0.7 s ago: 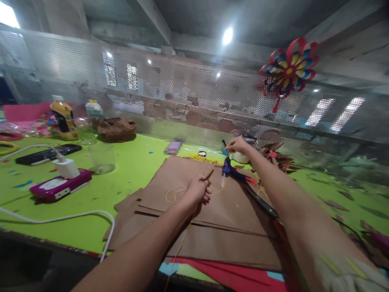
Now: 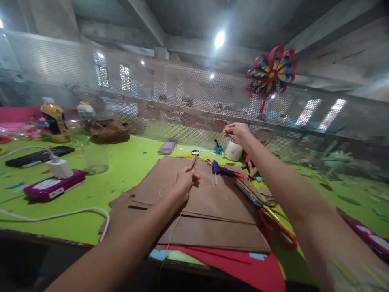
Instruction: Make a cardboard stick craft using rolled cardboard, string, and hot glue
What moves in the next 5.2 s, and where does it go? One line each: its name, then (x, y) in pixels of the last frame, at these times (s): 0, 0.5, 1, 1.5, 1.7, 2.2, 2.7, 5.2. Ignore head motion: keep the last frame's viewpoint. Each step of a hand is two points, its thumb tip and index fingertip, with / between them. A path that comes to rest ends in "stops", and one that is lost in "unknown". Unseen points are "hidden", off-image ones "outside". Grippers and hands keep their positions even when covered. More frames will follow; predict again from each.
long yellow string: (179, 217) (184, 224) (178, 222) (179, 220) (180, 221) (182, 217) (183, 215) (180, 224)
blue hot glue gun: (221, 170) (221, 170) (221, 170) (221, 170) (221, 170) (221, 170) (220, 169) (238, 199)
left hand: (195, 170)/(196, 169) (196, 174)/(198, 174) (198, 173)/(197, 175) (197, 175)/(198, 175) (197, 175)/(198, 175) (197, 174)/(198, 174) (197, 174)/(198, 174) (200, 175)/(201, 176)
right hand: (223, 131)/(226, 129) (214, 138)/(216, 137) (246, 138)/(245, 136) unknown

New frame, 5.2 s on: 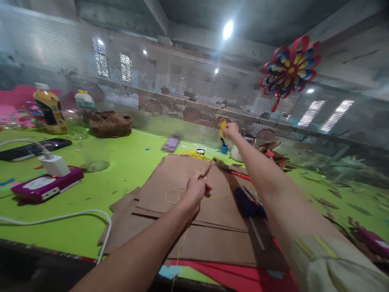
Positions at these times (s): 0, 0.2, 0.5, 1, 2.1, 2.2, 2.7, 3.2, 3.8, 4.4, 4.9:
rolled brown cardboard sticks: (205, 173) (207, 172) (212, 171) (234, 154) (210, 156) (208, 155) (211, 161) (219, 165) (209, 164) (224, 169) (205, 162)
long yellow string: (187, 230) (187, 230) (192, 219) (208, 207) (195, 201) (194, 202) (195, 206) (206, 213) (202, 209) (210, 212) (202, 210)
left hand: (210, 178)/(210, 178) (209, 177)/(209, 178) (213, 178)/(215, 176) (234, 163)/(238, 163) (209, 164)/(214, 161) (208, 163)/(213, 160) (213, 165)/(216, 163) (221, 169)/(225, 167) (210, 166)/(214, 166) (225, 174)/(229, 172) (209, 166)/(212, 165)
right hand: (218, 133)/(220, 130) (222, 142)/(224, 140) (231, 159)/(232, 166) (241, 180)/(236, 182) (268, 167)/(267, 167) (273, 167)/(271, 166) (272, 169)/(267, 161) (228, 196)/(219, 186) (217, 227)/(216, 235) (232, 193)/(224, 178) (245, 219)/(235, 217)

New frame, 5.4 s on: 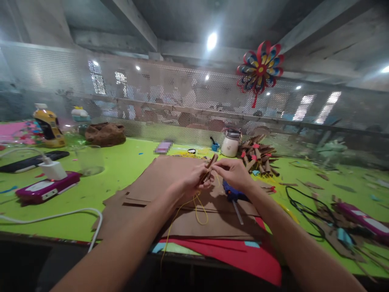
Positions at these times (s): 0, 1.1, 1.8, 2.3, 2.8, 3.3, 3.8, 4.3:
rolled brown cardboard sticks: (209, 167) (213, 172) (208, 166) (201, 159) (194, 155) (159, 143) (164, 149) (185, 156)
long yellow string: (194, 201) (195, 200) (194, 198) (193, 196) (191, 193) (171, 188) (172, 195) (182, 214)
left hand: (211, 171)/(213, 171) (217, 176)/(221, 181) (211, 168)/(215, 171) (202, 163)/(207, 161) (195, 156)/(199, 155) (161, 145)/(163, 141) (166, 149)/(168, 145) (186, 157)/(190, 155)
right hand: (213, 167)/(210, 169) (220, 166)/(225, 170) (223, 162)/(223, 167) (212, 171)/(209, 174) (204, 185)/(199, 178) (219, 164)/(214, 167) (225, 174)/(210, 170) unknown

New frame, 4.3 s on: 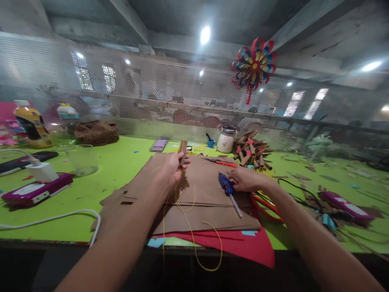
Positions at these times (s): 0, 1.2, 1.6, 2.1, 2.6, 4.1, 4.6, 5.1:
rolled brown cardboard sticks: (182, 153) (198, 161) (200, 162) (200, 162) (201, 163) (202, 164) stops
blue hot glue gun: hidden (223, 163) (224, 162) (226, 160) (227, 158) (233, 155) (235, 154) (233, 156)
left hand: (183, 154)/(187, 152) (203, 168)/(204, 164) (204, 169)/(204, 165) (203, 169)/(205, 163) (203, 170)/(206, 165) (205, 171)/(207, 166) (205, 171)/(209, 165) (203, 169)/(208, 162)

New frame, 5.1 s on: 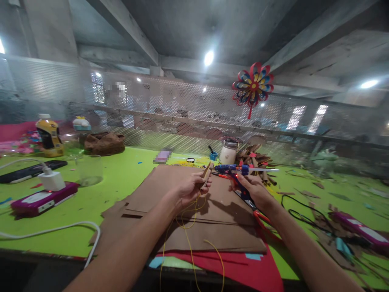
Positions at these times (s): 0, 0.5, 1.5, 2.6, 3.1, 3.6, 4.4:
rolled brown cardboard sticks: (207, 174) (206, 173) (208, 172) (211, 174) (203, 174) (209, 175) (213, 183)
blue hot glue gun: (236, 171) (232, 174) (240, 170) (243, 166) (229, 182) (226, 191) (226, 191)
left hand: (207, 182)/(211, 176) (206, 181)/(210, 173) (208, 181)/(213, 174) (211, 183)/(215, 176) (204, 181)/(208, 175) (210, 186)/(215, 179) (218, 182)/(217, 188)
right hand: (238, 176)/(235, 188) (236, 179)/(232, 189) (243, 175)/(238, 184) (245, 171)/(238, 178) (230, 187)/(227, 180) (218, 176)/(220, 166) (216, 174)/(218, 166)

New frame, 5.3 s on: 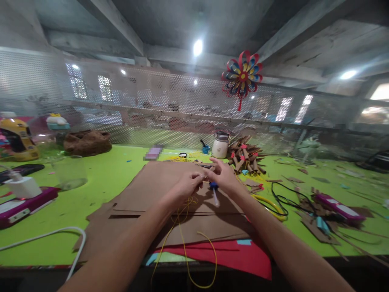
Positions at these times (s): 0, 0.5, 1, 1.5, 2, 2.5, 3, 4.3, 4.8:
rolled brown cardboard sticks: (204, 177) (207, 177) (205, 184) (205, 188) (192, 169) (188, 164) (185, 164) (186, 173) (190, 174)
long yellow string: (179, 221) (180, 221) (182, 224) (182, 224) (181, 224) (181, 222) (186, 215) (185, 215) (189, 213)
blue hot glue gun: (214, 185) (214, 185) (214, 185) (214, 185) (214, 185) (214, 185) (214, 185) (213, 182) (218, 169)
left hand: (207, 177)/(205, 184) (208, 179)/(205, 186) (208, 182)/(209, 186) (208, 183)/(207, 185) (194, 166)/(192, 168) (188, 161)/(187, 163) (184, 159)/(184, 162) (187, 165)/(192, 173) (190, 167)/(193, 174)
right hand: (207, 168)/(208, 161) (211, 169)/(208, 162) (211, 171)/(205, 167) (210, 167)/(205, 166) (204, 186)/(202, 183) (190, 198)/(191, 205) (190, 199)/(194, 208) (222, 186)/(215, 181) (223, 175)/(220, 182)

